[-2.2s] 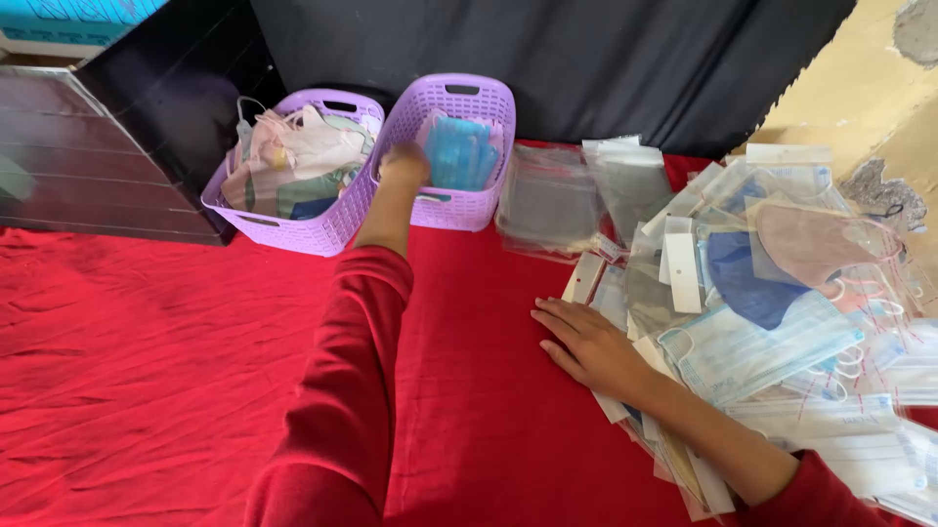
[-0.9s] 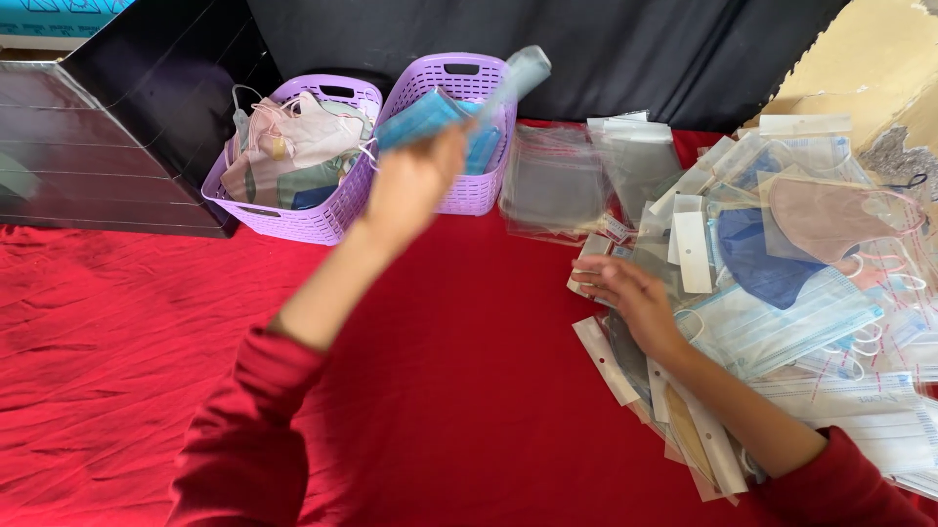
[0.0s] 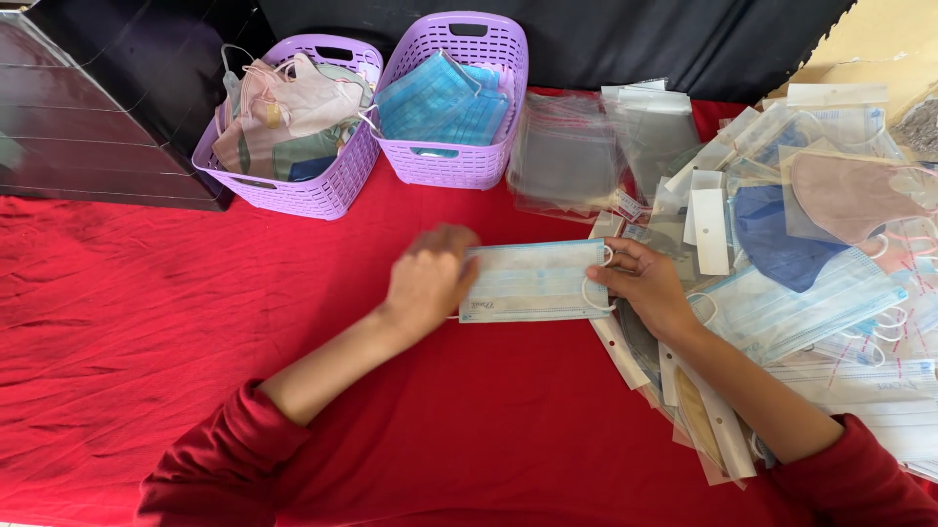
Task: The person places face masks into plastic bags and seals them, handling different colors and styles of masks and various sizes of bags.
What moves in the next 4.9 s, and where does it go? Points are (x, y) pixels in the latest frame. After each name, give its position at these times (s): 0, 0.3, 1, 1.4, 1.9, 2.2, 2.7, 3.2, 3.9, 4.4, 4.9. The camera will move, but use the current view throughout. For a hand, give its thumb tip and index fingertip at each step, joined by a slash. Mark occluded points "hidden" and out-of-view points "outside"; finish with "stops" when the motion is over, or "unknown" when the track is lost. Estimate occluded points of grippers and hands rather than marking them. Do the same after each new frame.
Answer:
long clear bag with white header: hidden hidden hidden hidden (660, 142) (657, 145) (648, 157) (535, 174) (427, 205) (447, 288) (450, 281)
left hand: (478, 263)/(473, 244) (453, 268)/(439, 266) (503, 288)/(496, 258) (465, 213)/(486, 193) (630, 183)/(646, 184) (623, 193)/(636, 189) (650, 137)/(661, 126) (523, 109)/(510, 111) (504, 184)/(501, 174) (526, 255)/(515, 227) (492, 222)/(487, 207)
right hand: (585, 273)/(593, 242) (587, 271)/(592, 247) (586, 273)/(588, 251) (591, 270)/(592, 247) (592, 279)/(591, 256) (590, 277)/(589, 253) (588, 279)/(588, 257) (592, 274)/(582, 259) (589, 275)/(585, 253) (593, 274)/(589, 253) (601, 267)/(597, 253)

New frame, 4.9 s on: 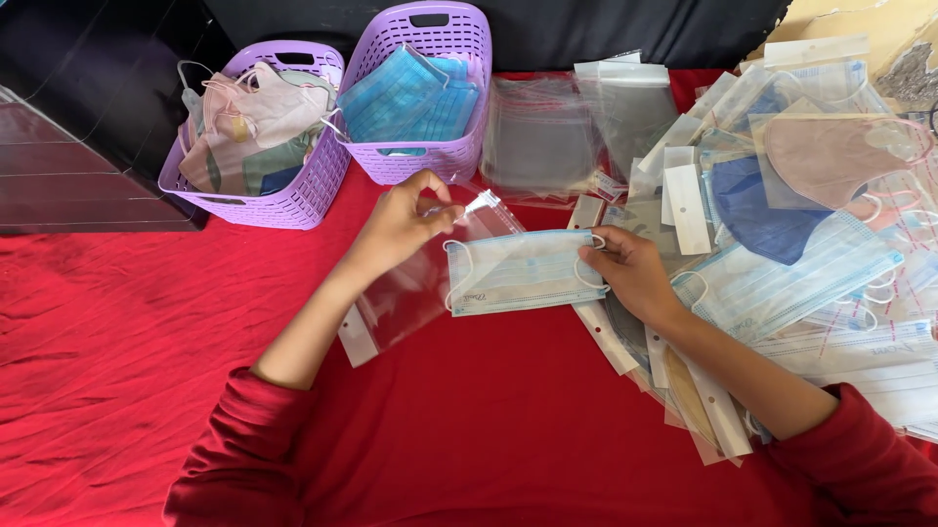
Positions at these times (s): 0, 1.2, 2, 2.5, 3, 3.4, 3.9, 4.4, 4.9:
light blue surgical mask: (525, 271) (580, 229) (591, 194) (571, 236) (587, 233) (590, 231) (548, 255) (565, 191) (558, 205)
long clear bag with white header: (425, 281) (428, 289) (434, 290) (425, 301) (425, 290) (437, 275) (478, 254) (531, 178) (534, 201)
left hand: (463, 218)/(457, 202) (473, 250)/(480, 216) (474, 239)/(478, 204) (479, 246)/(486, 210) (489, 245)/(502, 211) (511, 224)/(518, 211) (574, 236)/(581, 197) (598, 237)/(590, 242) (583, 230)/(570, 199)
right hand: (581, 252)/(576, 238) (647, 209)/(641, 196) (673, 179)/(678, 170) (636, 212)/(630, 205) (654, 205)/(649, 198) (658, 200)/(653, 200) (610, 232)/(603, 220) (638, 207)/(637, 200) (615, 215)/(622, 204)

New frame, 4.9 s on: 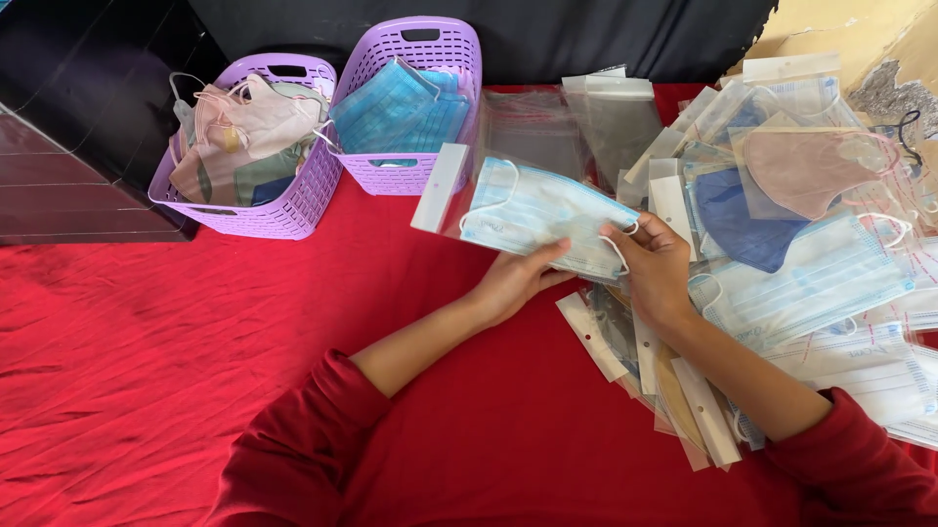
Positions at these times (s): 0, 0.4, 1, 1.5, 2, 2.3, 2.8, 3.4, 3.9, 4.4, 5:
light blue surgical mask: (548, 217) (535, 209) (539, 209) (531, 194) (514, 192) (509, 187) (782, 190) (788, 366) stops
long clear bag with white header: (525, 212) (512, 197) (516, 202) (510, 187) (499, 188) (494, 184) (765, 194) (780, 367) stops
left hand: (572, 241)/(559, 210) (516, 203)/(546, 208) (582, 261)/(575, 236) (560, 226)/(555, 204) (545, 219)/(544, 209) (542, 213)/(543, 205) (516, 209)/(514, 175) (453, 176)/(474, 170) (274, 171)/(265, 167) (265, 172)/(249, 165) (264, 134)/(249, 131)
right hand: (603, 226)/(610, 215) (586, 235)/(599, 205) (596, 231)/(603, 225) (600, 220)/(609, 216) (588, 220)/(583, 202) (657, 174)/(653, 133) (934, 109)/(925, 87) (533, 307)/(520, 290) (539, 308)/(525, 291) stops

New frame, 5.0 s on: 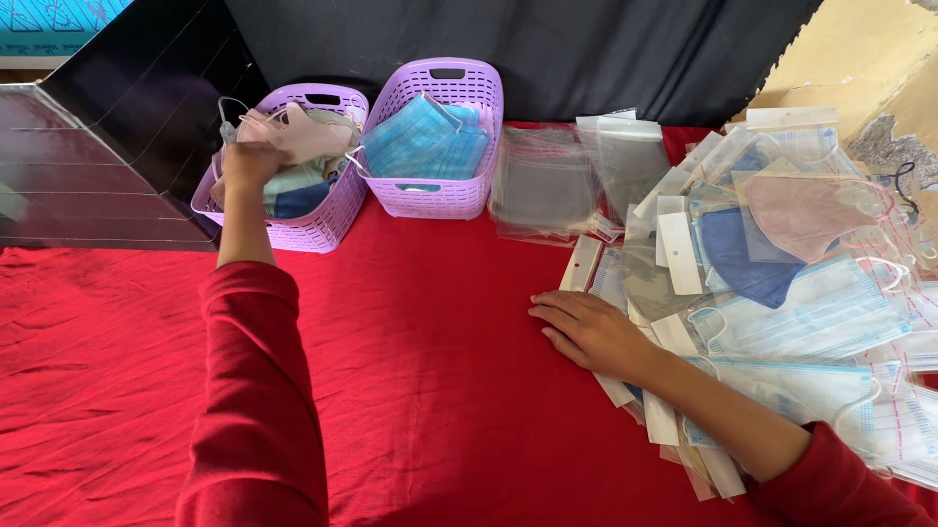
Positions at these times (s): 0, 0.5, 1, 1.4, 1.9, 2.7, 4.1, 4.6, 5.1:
pale pink folded mask: (305, 135) (287, 123) (536, 246) (561, 276) (573, 285) (582, 270) (571, 304) (565, 297) (599, 231)
small clear plastic bag: hidden hidden hidden hidden (544, 184) (475, 323) (526, 293) (516, 290) (557, 255)
left hand: (291, 152)/(277, 149) (251, 97)/(264, 88) (533, 330)/(538, 281) (575, 344)/(584, 334) (515, 223)/(527, 220) (482, 303)/(459, 268) (546, 264)/(554, 236) (543, 275)/(544, 258) (563, 247)/(556, 232)
right hand: (546, 330)/(532, 314) (547, 333)/(530, 311) (597, 282)/(569, 254) (571, 288)/(578, 247) (581, 291)/(585, 260) (600, 266)/(599, 257) (577, 281)/(570, 259) (579, 288)/(584, 247) (612, 257)/(589, 250)

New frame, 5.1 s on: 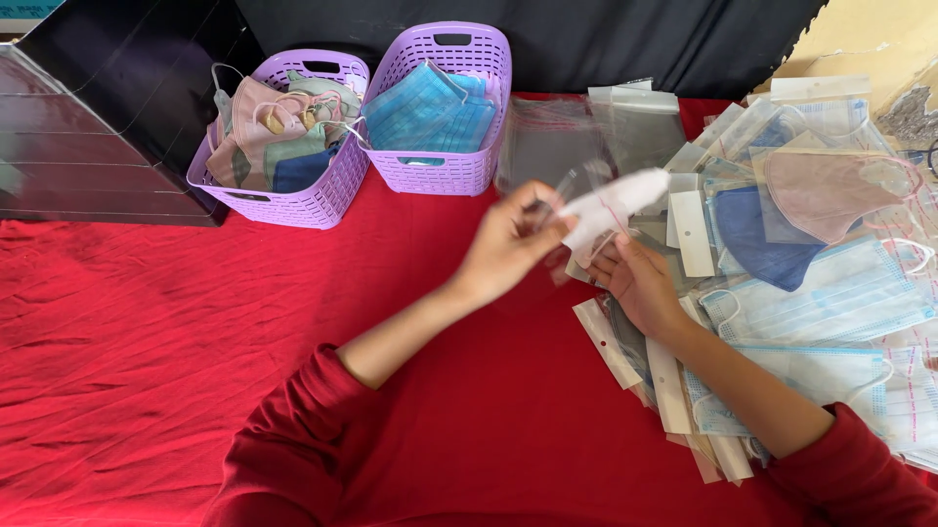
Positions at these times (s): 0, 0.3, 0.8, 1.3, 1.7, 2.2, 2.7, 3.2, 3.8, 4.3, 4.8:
pale pink folded mask: (610, 209) (605, 215) (635, 215) (573, 258) (566, 273) (559, 277) (559, 271) (573, 265) (569, 271) (584, 266) (588, 278)
small clear plastic bag: (564, 234) (564, 239) (486, 236) (491, 246) (502, 283) (495, 288) (499, 278) (522, 249) (517, 264) (523, 270) (540, 287)
left hand: (571, 226)/(565, 210) (566, 221)/(558, 215) (517, 228)/(516, 211) (534, 245)/(531, 226) (544, 266)/(547, 247) (548, 280)/(554, 259) (557, 266)/(566, 237) (513, 186)/(559, 214) (505, 174)/(578, 219) (518, 172)/(593, 219) (542, 195)/(610, 229)
right hand: (621, 238)/(597, 229) (627, 238)/(612, 232) (639, 230)/(640, 218) (590, 269)/(588, 260) (579, 283)/(572, 267) (572, 287)/(564, 265) (589, 272)/(584, 265) (584, 260)/(590, 248) (581, 264)/(588, 249) (588, 242)/(603, 231) (579, 252)/(600, 235)

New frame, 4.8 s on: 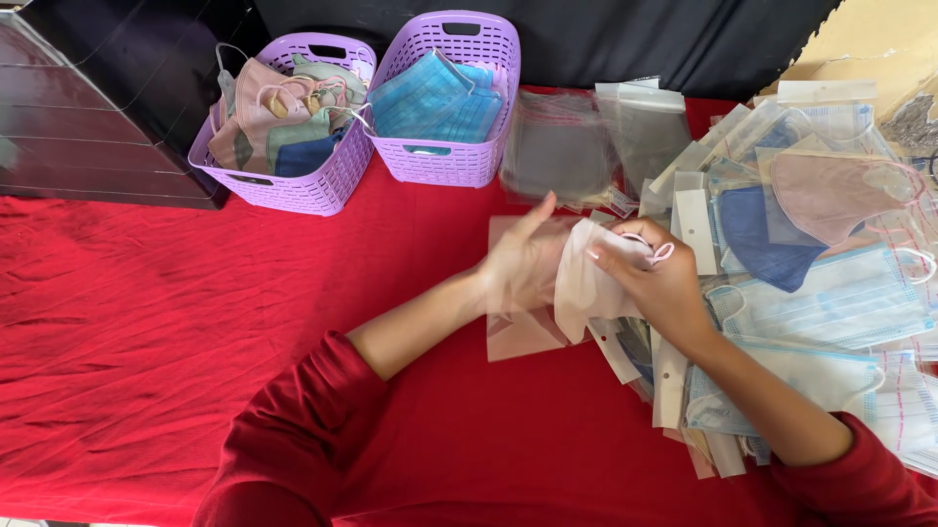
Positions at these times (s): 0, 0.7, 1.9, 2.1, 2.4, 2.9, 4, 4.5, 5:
pale pink folded mask: (594, 278) (585, 239) (583, 244) (582, 252) (561, 279) (597, 218) (594, 232) (570, 203) (632, 220)
small clear plastic bag: (545, 285) (531, 247) (547, 254) (547, 258) (548, 274) (593, 213) (597, 233) (573, 203) (640, 222)
left hand: (551, 193)/(618, 229) (510, 161)/(594, 182) (517, 172)/(595, 192) (521, 175)/(605, 195) (527, 178)/(613, 207) (539, 188)/(571, 185) (578, 246)/(587, 216) (552, 195)/(555, 188) (587, 237)/(586, 200)
right hand: (586, 252)/(608, 235) (648, 221)/(661, 201) (631, 227)/(620, 227) (614, 239)/(607, 225) (592, 269)/(580, 252) (641, 220)/(634, 202) (611, 238)/(613, 222) (620, 239)/(611, 215) (714, 195)/(716, 167)

